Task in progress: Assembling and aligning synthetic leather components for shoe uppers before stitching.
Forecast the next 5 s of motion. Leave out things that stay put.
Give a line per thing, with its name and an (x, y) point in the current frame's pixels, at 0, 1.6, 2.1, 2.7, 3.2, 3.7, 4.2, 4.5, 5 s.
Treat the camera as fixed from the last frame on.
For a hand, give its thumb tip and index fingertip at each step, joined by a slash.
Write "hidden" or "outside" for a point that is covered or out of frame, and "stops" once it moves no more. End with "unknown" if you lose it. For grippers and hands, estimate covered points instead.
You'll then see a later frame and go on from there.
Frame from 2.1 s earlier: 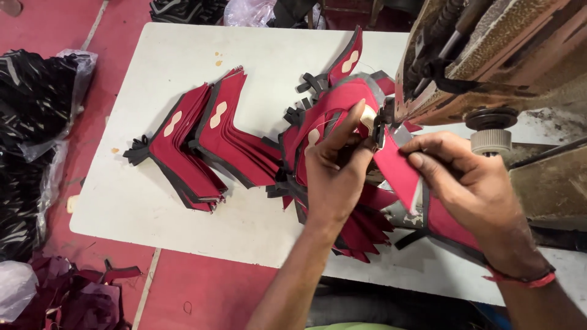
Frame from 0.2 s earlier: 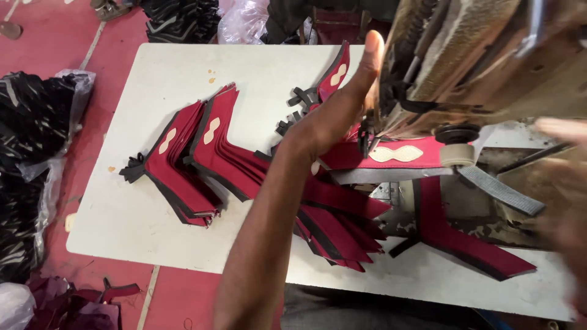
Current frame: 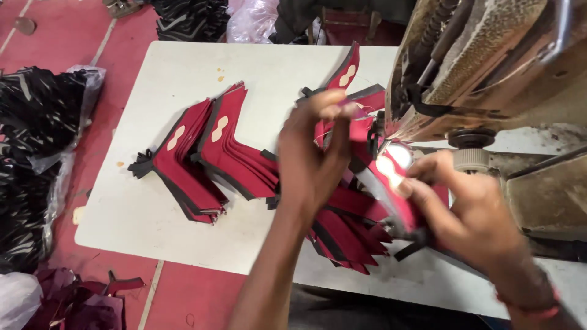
red V-shaped shoe upper piece with black trim: (390, 188) (381, 200) (353, 175) (333, 176) stops
red V-shaped shoe upper piece with black trim: (169, 158) (169, 158) (169, 158) (186, 144) (176, 168) (194, 172) (335, 231) (369, 239) (359, 218)
left hand: (348, 113)/(337, 119) (382, 168)/(379, 154) (330, 134)/(327, 126) (186, 148)/(178, 142) (170, 146)/(146, 128) (183, 149)/(175, 145) (342, 216)/(307, 194) (361, 204)/(360, 199) (361, 169)/(367, 150)

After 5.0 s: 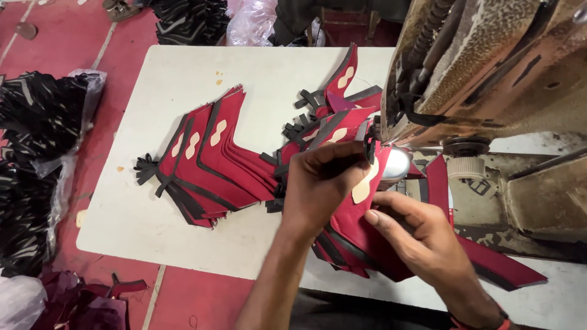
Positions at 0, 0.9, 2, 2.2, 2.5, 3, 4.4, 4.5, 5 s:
red V-shaped shoe upper piece with black trim: (356, 218) (332, 213) (344, 198) (342, 193) (351, 189) (365, 183) (339, 136) (338, 135) (334, 136)
left hand: (361, 168)/(367, 149) (343, 185)/(358, 151) (358, 169)/(367, 129) (355, 164)/(374, 123) (361, 167)/(355, 119) (356, 167)/(343, 123) (347, 175)/(347, 167) (350, 177)/(352, 168) (365, 175)/(360, 168)
right hand: (373, 220)/(362, 207) (355, 216)/(350, 207) (378, 216)/(372, 193) (378, 210)/(370, 188) (409, 192)/(387, 176) (455, 188)/(444, 170) (344, 222)/(353, 194) (354, 218)/(358, 195) (394, 210)/(386, 191)

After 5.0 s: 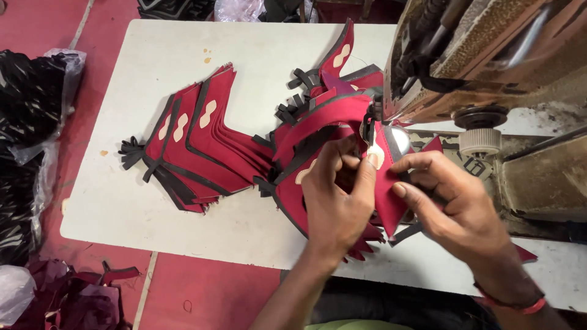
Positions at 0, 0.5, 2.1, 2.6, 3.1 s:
red V-shaped shoe upper piece with black trim: (347, 108) (360, 165) (335, 95) (345, 91) (418, 152)
left hand: (370, 157)/(365, 150) (357, 149)/(377, 122) (349, 145)/(340, 98) (361, 150)/(357, 98) (369, 43)/(377, 19)
right hand: (398, 194)/(391, 175) (354, 194)/(354, 184) unknown

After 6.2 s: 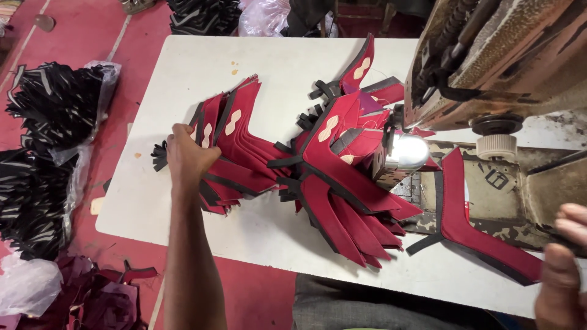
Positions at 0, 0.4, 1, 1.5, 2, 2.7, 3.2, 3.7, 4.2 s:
red V-shaped shoe upper piece with black trim: (211, 165) (204, 180) (381, 231) (358, 207) (344, 200) (346, 196) (353, 196) (389, 191) (361, 182)
left hand: (213, 150)/(191, 133) (203, 142)/(162, 134) (368, 188)/(358, 158) (373, 159)/(382, 135) (354, 174)/(374, 136) (349, 174)/(368, 134) (353, 175)/(365, 137) (376, 168)/(371, 132) (368, 157)/(388, 117)
right hand: (559, 247)/(560, 223) (470, 258)/(472, 231) (400, 229)/(386, 227) (371, 210)/(362, 214) (355, 206)/(361, 223) (356, 200)/(349, 202) (374, 201)/(365, 197) (424, 194)/(413, 175) (383, 198)/(380, 182)

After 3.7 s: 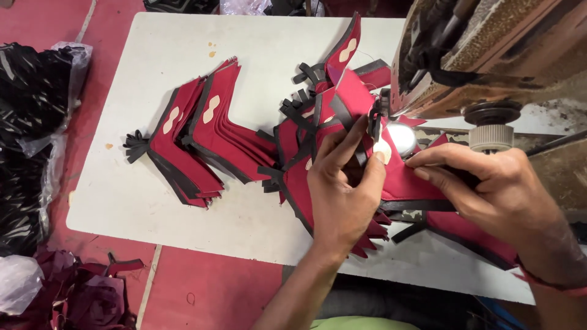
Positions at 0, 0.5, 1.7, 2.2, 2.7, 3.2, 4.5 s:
red V-shaped shoe upper piece with black trim: (393, 182) (361, 171) (400, 151) (406, 152) (375, 147) (362, 152) (370, 157)
left hand: (379, 157)/(373, 118) (368, 144)/(389, 102) (369, 147)/(359, 97) (370, 140)/(366, 96) (357, 146)/(371, 130) (347, 159)/(358, 145) (362, 152)/(373, 89)
right hand: (427, 183)/(416, 164) (384, 188)/(382, 171) unknown

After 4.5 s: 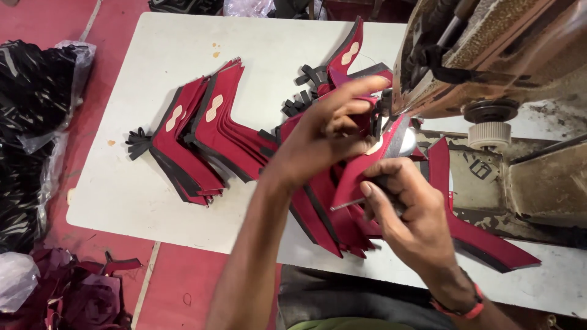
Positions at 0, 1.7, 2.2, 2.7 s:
red V-shaped shoe upper piece with black trim: (371, 156) (359, 86) (362, 82) hidden
left hand: (364, 151)/(376, 89) (376, 144)/(369, 91) (376, 144)/(372, 90) (395, 39)/(408, 19)

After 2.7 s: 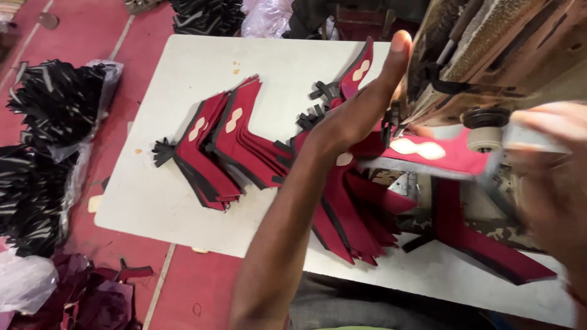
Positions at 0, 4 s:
stack of red V-shaped shoe upper pieces: (197, 160) (160, 152)
left hand: (393, 57)/(409, 39) (166, 131)/(155, 126)

